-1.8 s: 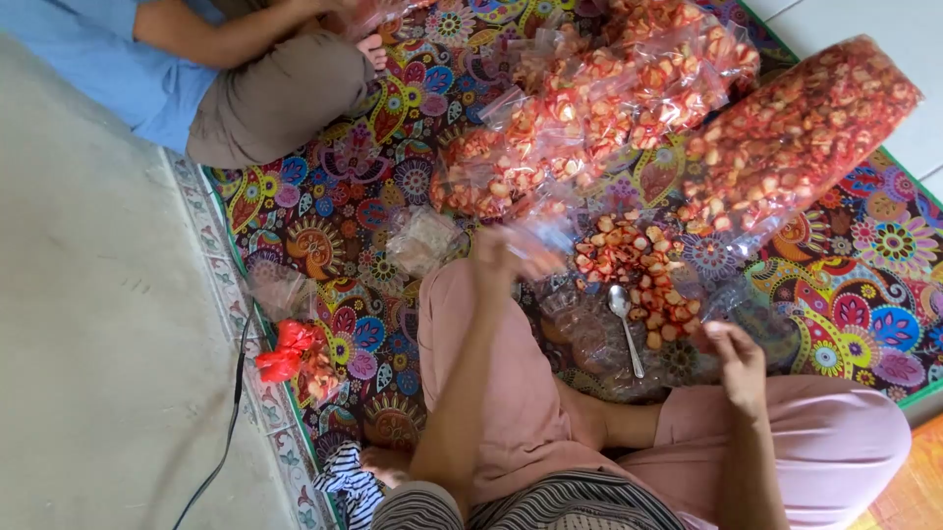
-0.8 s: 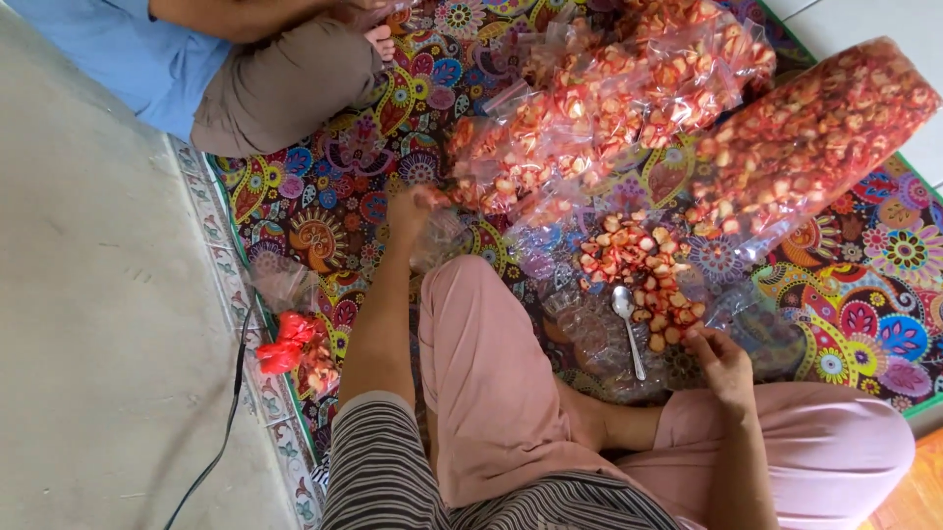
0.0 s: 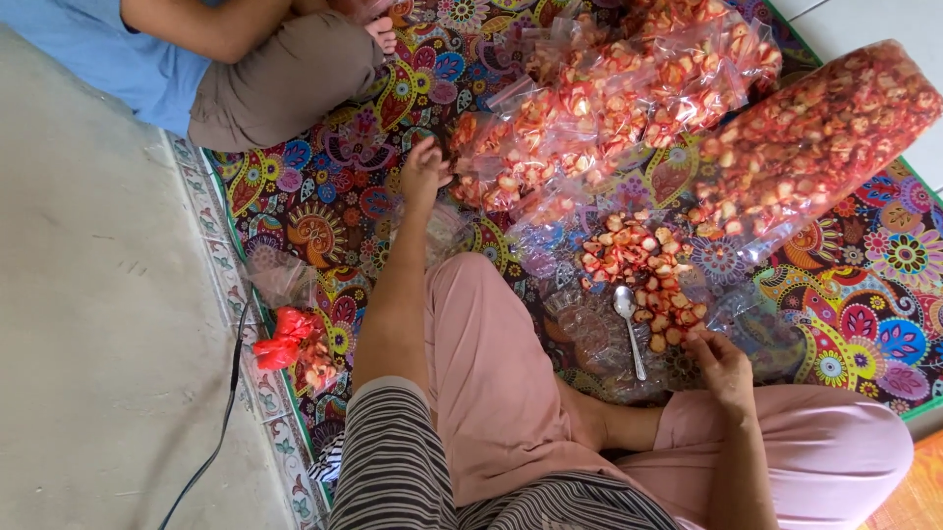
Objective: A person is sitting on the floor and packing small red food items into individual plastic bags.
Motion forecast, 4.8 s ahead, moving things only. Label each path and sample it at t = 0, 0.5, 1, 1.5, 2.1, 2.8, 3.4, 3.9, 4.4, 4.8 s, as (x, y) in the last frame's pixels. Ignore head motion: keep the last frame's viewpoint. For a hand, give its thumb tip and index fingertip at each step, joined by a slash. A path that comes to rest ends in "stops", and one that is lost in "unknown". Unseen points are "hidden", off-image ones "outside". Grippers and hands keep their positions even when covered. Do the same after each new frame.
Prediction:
small clear zip bag: hidden hidden hidden hidden hidden hidden (422, 232) (400, 182) (639, 304) (677, 261)
left hand: (435, 151)/(431, 137) (445, 238)/(445, 228) (440, 247)/(437, 224) (418, 238)/(429, 231) (416, 239)/(420, 242) (441, 221)/(433, 222) (441, 215)/(412, 224) (384, 189)/(386, 169) (639, 289)/(639, 291) (688, 276)/(665, 261)
right hand: (686, 334)/(684, 339) (683, 336)/(682, 340) (681, 336)/(681, 341) (679, 335)/(678, 342) (678, 336)/(678, 340) (679, 338)/(681, 341) (679, 342)/(680, 343) (680, 341)/(680, 342) (669, 316)/(677, 289) (699, 270)/(704, 270)

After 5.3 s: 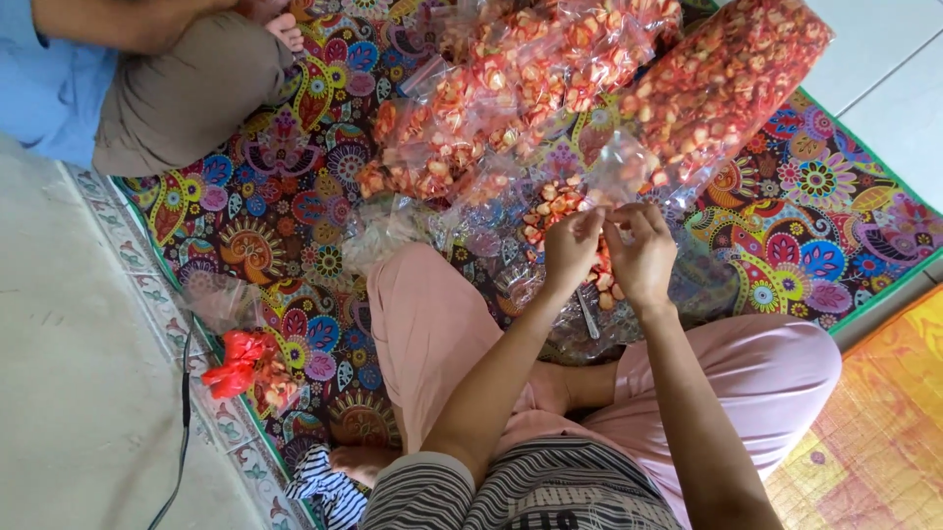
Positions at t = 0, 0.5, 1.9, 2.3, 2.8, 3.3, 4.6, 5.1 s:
small clear zip bag: (619, 177) (601, 203) (588, 213) (569, 221) (537, 231) (510, 245) stops
metal spoon: (582, 302) (582, 302) (582, 302) (582, 302) (582, 302) (598, 286) (668, 249) (674, 261)
left hand: (600, 211)/(600, 215) (608, 216)/(597, 222) (611, 216)/(605, 204) (591, 221)/(575, 203) (556, 213)/(540, 204) (516, 224)/(525, 234) (522, 230)/(530, 240) (523, 228)/(533, 239)
right hand: (606, 218)/(610, 219) (607, 231)/(610, 212) (593, 251)/(595, 254) (585, 272)/(578, 267) (598, 257)/(595, 247) (598, 306)/(604, 303) (712, 242)/(712, 226) (696, 254)/(694, 240)

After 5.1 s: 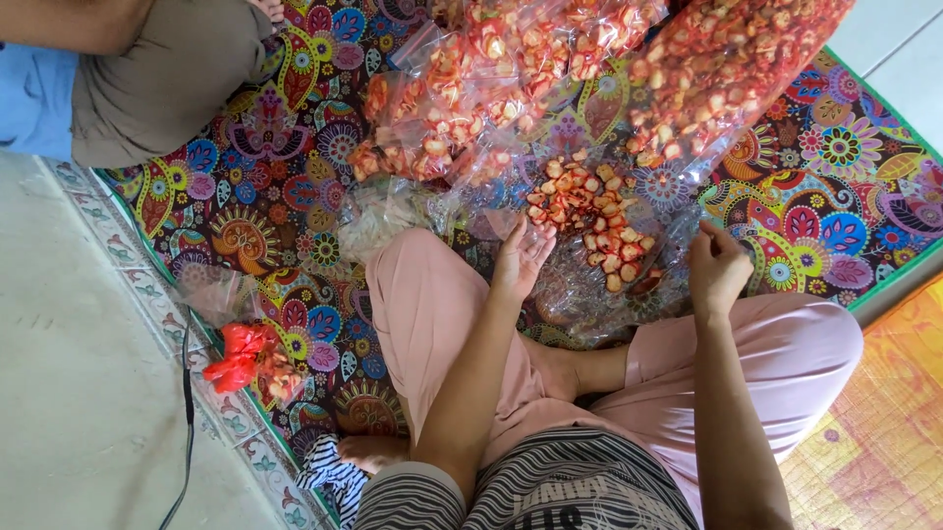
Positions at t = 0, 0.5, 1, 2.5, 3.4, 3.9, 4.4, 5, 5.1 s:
small clear zip bag: (510, 231) (507, 229) (508, 228) (568, 235) (532, 230) (543, 219) (570, 215) (539, 224) (539, 224)
metal spoon: (678, 252) (676, 263) (667, 268) (605, 233) (628, 215) (638, 222) (611, 206) (677, 235) (676, 248)
left hand: (520, 215)/(531, 225) (518, 215)/(526, 223) (518, 216)/(528, 223) (544, 205)/(559, 220) (527, 203)/(527, 215) (534, 185)/(543, 195) (543, 186)/(559, 198) (522, 192)/(531, 202) (523, 192)/(532, 203)
right hand: (701, 238)/(698, 224) (719, 230)/(712, 214) (706, 242)/(700, 228) (654, 239)/(641, 230) (661, 211)/(656, 203) (689, 214)/(685, 206) (667, 211)/(658, 196) (717, 250)/(718, 239) (711, 253)/(710, 242)

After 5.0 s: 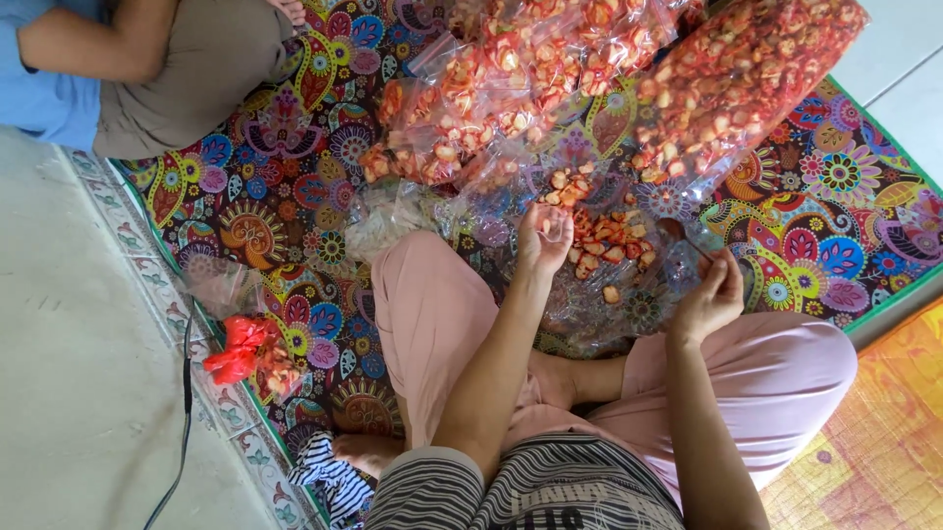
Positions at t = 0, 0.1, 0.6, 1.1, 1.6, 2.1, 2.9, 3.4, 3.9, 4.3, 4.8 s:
small clear zip bag: (548, 228) (548, 228) (549, 234) (561, 231) (571, 227) (554, 231) (543, 234) (555, 232) (571, 235) (549, 233) (553, 234)
metal spoon: (690, 243) (688, 256) (640, 250) (647, 233) (615, 218) (649, 233) (640, 260) (649, 253) (619, 230) (655, 287) (630, 297)
left hand: (533, 195)/(541, 206) (534, 196)/(542, 206) (533, 200)/(542, 210) (542, 197)/(555, 207) (550, 198)/(563, 212) (540, 197)/(555, 207) (533, 205)/(542, 214) (541, 204)/(551, 214) (551, 203)/(568, 218) (533, 201)/(545, 214) (555, 215)/(554, 215)
right hand: (726, 261)/(727, 249) (720, 263)/(719, 252) (675, 249)/(670, 240) (707, 236)/(704, 225) (663, 232)/(652, 220) (707, 244)/(699, 232) (676, 264)/(674, 255) (704, 257)/(700, 247) (678, 244)/(669, 235) (686, 269)/(675, 260) (628, 290)/(619, 280)

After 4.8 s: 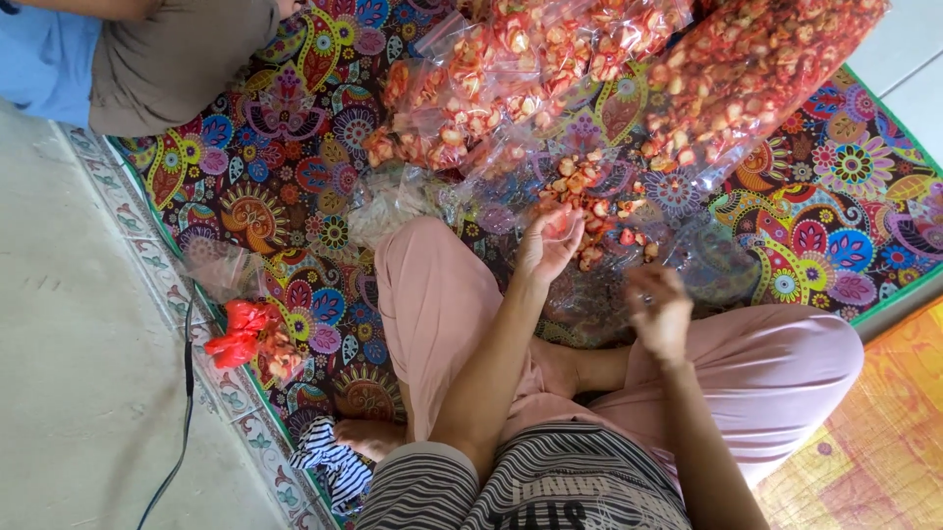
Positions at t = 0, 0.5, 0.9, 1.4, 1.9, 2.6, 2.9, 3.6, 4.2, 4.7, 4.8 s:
small clear zip bag: (557, 227) (575, 229) (593, 238) (606, 236) (619, 229) (605, 241) stops
metal spoon: (634, 291) (606, 293) stops
left hand: (559, 208)/(558, 208) (595, 221)/(575, 216) (579, 209)/(581, 216) (620, 253)/(609, 216) (618, 231)/(615, 225) (609, 232)/(602, 227) (606, 235)/(601, 231) (607, 228)/(606, 234) (596, 220)/(602, 228) (601, 222)/(610, 222) (607, 229)/(608, 221)
right hand: (632, 284)/(623, 275) (600, 262)/(608, 258) (622, 246)/(614, 243) (611, 248)/(609, 238) (638, 224)/(643, 220) (635, 240)/(634, 241) (632, 244)/(633, 245) (634, 247)/(633, 247) (643, 240)/(638, 248) (632, 243)/(630, 247) (631, 242)/(630, 244)

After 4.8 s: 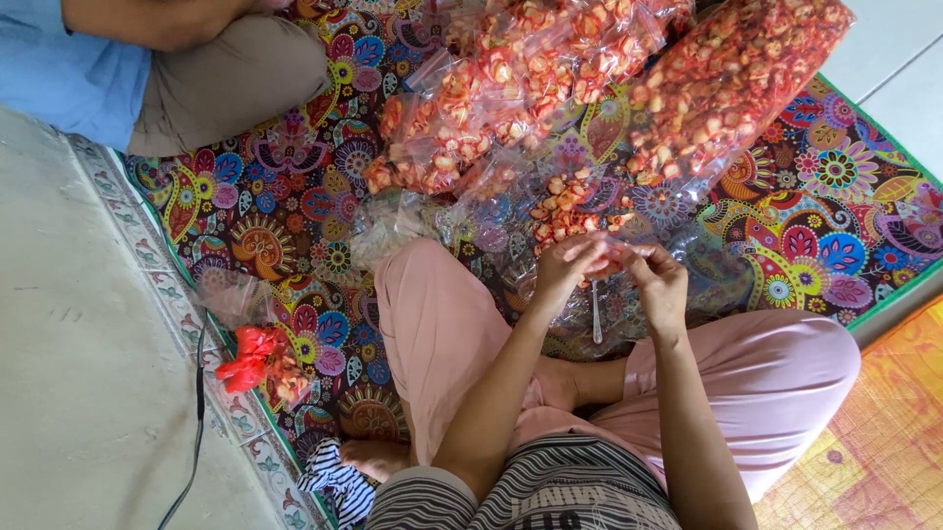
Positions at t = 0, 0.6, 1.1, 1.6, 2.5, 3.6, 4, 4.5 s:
small clear zip bag: (603, 258) (604, 262) (603, 262) (602, 277) (568, 251) (383, 113) stops
small clear zip bag: hidden hidden hidden hidden hidden hidden (404, 214) (505, 242)
left hand: (598, 242)/(600, 235) (616, 255)/(611, 248) (604, 252)/(599, 255) (600, 258)/(599, 257) (547, 237)/(549, 235) (388, 160)/(378, 149) (426, 213)/(402, 193) (495, 219)/(506, 214)
right hand: (622, 254)/(621, 256) (611, 257)/(609, 262) (609, 259)/(608, 255) (611, 279)/(605, 269) (652, 292)/(645, 292) (672, 281)/(661, 282) (665, 284)/(656, 282) (647, 283)/(638, 283)

